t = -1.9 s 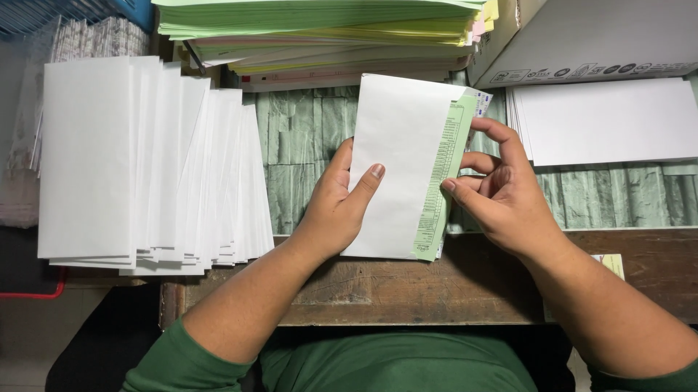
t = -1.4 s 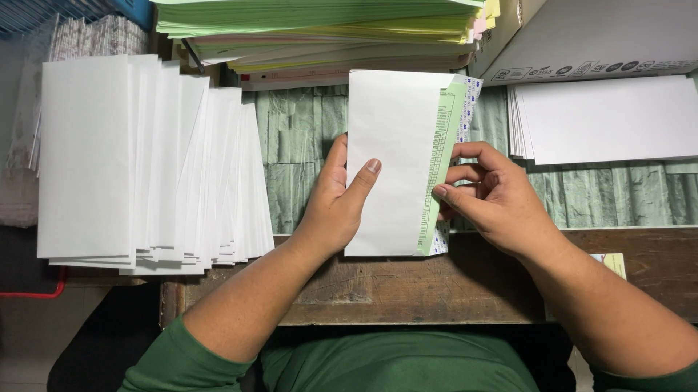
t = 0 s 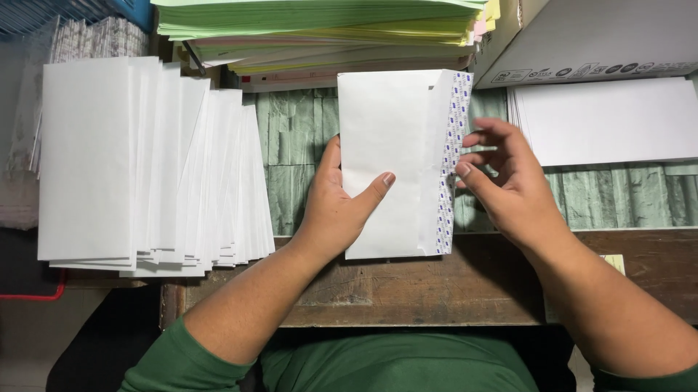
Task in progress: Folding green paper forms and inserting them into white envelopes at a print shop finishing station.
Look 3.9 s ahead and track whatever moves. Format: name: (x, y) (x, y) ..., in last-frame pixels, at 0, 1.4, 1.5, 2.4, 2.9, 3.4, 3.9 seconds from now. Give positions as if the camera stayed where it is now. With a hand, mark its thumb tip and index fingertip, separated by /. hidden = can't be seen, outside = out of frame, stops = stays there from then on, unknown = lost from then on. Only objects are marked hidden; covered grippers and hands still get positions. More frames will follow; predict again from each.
white envelope: (393, 164) (431, 204) (433, 206) (48, 129) (72, 166) stops
left hand: (393, 174)/(371, 137) (416, 251)/(407, 156) (425, 263)/(408, 155) (113, 191)/(42, 145) (272, 149)/(236, 103) (307, 15)/outside (318, 17)/(323, 13)
right hand: (460, 168)/(476, 126) (428, 238)/(420, 226) (431, 240)/(419, 228) (438, 237)/(442, 198) (436, 207)/(425, 173) (452, 189)/(440, 162) (450, 186)/(436, 157)

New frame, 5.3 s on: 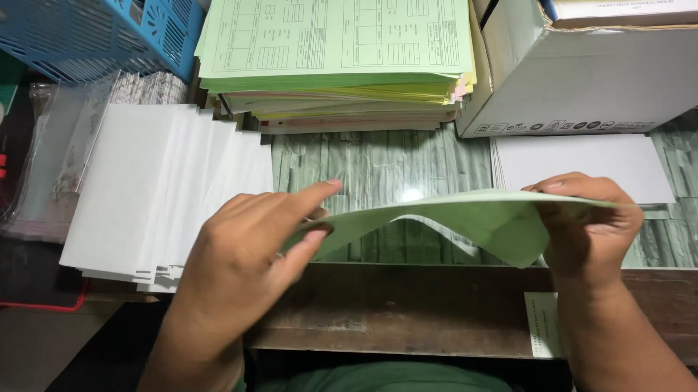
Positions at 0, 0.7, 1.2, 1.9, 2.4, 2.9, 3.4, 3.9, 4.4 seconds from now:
green paper form: (458, 212) (421, 153) (384, 196) (400, 229) (380, 222) (383, 230) (375, 213) (375, 215) (379, 210)
left hand: (321, 238)/(333, 187) (262, 210)/(246, 198) (313, 254)/(334, 237) outside (412, 278)/(408, 226) (417, 282)/(401, 213) (416, 263)/(395, 213) (408, 265)/(401, 208) (392, 244)/(393, 207)
right hand: (546, 206)/(555, 196) (587, 214)/(536, 148) (451, 231)/(463, 154) (457, 206)/(448, 172) (450, 205)/(447, 185) (456, 229)/(479, 179) (451, 238)/(451, 180) (467, 210)/(451, 179) (456, 215)/(433, 197)

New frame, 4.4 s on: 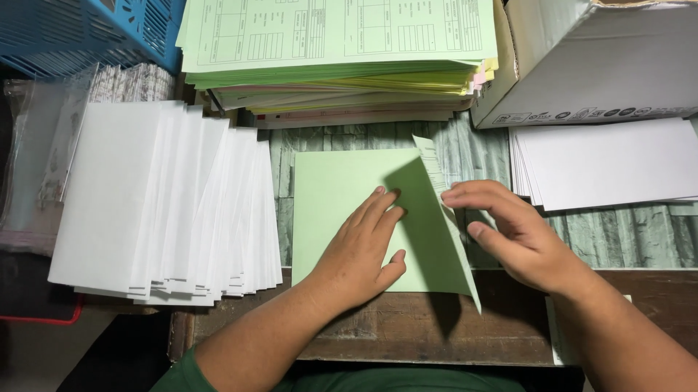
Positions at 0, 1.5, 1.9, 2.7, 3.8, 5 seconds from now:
green paper form: (387, 223) (376, 222) (374, 222) (374, 222) (374, 223) (390, 240)
left hand: (400, 252)/(401, 211) (409, 266)/(403, 201) (407, 267)/(402, 202) (408, 270)/(400, 206) (410, 265)/(394, 194) (396, 270)/(407, 228)
right hand: (472, 225)/(447, 204) (430, 259)/(417, 204) (427, 239)/(416, 190) (453, 357)/(443, 294) (445, 229)/(477, 161) (459, 229)/(452, 206)

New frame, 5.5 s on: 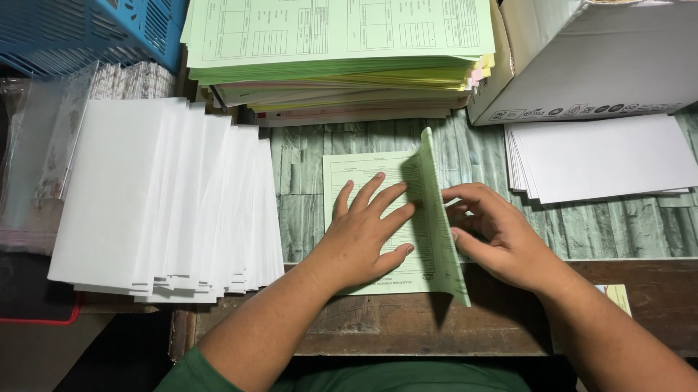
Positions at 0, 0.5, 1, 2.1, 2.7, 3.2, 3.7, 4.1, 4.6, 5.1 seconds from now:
green paper form: (393, 223) (387, 220) (390, 224) (393, 223) (395, 224) (394, 225) (396, 224) (395, 220) (415, 187) (387, 208)
left hand: (408, 250)/(412, 212) (376, 227)/(379, 178) (397, 243)/(395, 180) (406, 272)/(395, 179) (409, 277)/(395, 180) (408, 277)/(396, 177) (409, 275)/(397, 176) (407, 247)/(381, 170) (354, 195)/(313, 127) (355, 203)/(326, 151)
right hand: (453, 230)/(441, 192) (428, 265)/(419, 210) (425, 273)/(423, 189) (434, 279)/(430, 194) (431, 248)/(431, 183) (461, 345)/(441, 270) (429, 253)/(438, 185) (431, 221)/(460, 148) (454, 205)/(457, 188) (461, 218)/(440, 214)

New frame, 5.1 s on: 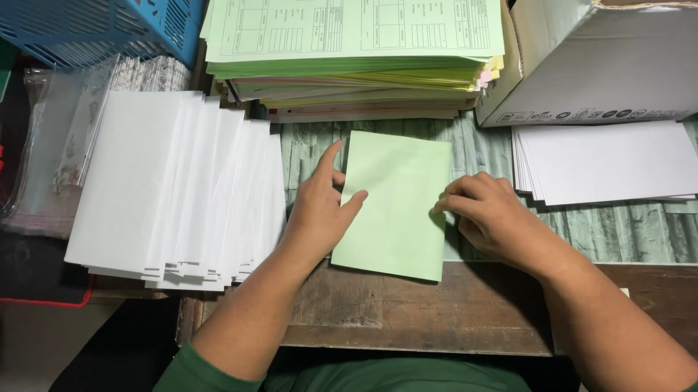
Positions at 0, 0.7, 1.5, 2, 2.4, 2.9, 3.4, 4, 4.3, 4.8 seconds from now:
green paper form: (394, 206) (392, 207) (409, 209) (410, 212) (407, 214) stops
left hand: (363, 199)/(335, 148) (357, 192)/(342, 184) (378, 211)/(395, 200) (394, 231)/(411, 202) (411, 244)/(421, 201) (411, 243)/(421, 200) (413, 244)/(421, 201) (413, 244)/(422, 200) (413, 246)/(419, 197) (411, 212)/(392, 155)
right hand: (466, 218)/(445, 213) (427, 233)/(426, 195) (427, 233)/(427, 193) (443, 245)/(433, 192) (438, 254)/(436, 172) (437, 253)/(435, 175) (433, 254)/(433, 182) (432, 252)/(427, 193) (434, 252)/(426, 196) (432, 231)/(426, 197)

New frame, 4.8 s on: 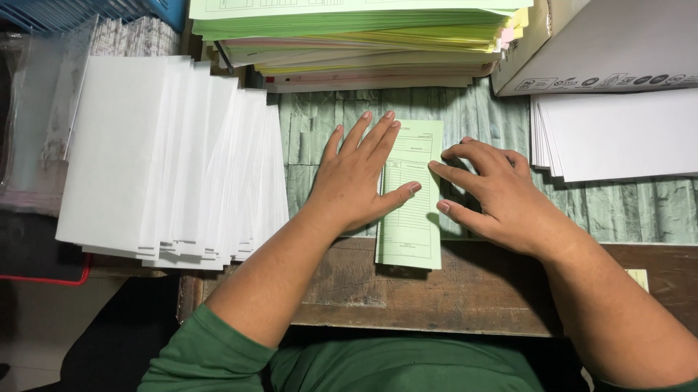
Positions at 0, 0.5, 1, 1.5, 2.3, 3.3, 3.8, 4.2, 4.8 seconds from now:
green paper form: (411, 194) (427, 208) (426, 203) (437, 188) (471, 171) stops
white envelope: (624, 135) (624, 135) (624, 135) (624, 135) (614, 131) (410, 154) (415, 174) (424, 160) (424, 175)
left hand: (416, 188)/(396, 126) (394, 224)/(392, 160) (398, 360)/(422, 287) (425, 244)/(415, 181) (448, 259)/(441, 175) (389, 169)/(390, 158) (410, 195)/(411, 173) (380, 170)/(361, 118) (433, 226)/(363, 118)
right hand: (438, 208)/(433, 172) (429, 204)/(429, 172) (436, 204)/(428, 171) (485, 179)/(474, 138) (664, 147)/(654, 137) (488, 193)/(492, 158) (440, 209)/(467, 147) (467, 191)/(478, 150) (438, 221)/(439, 201)

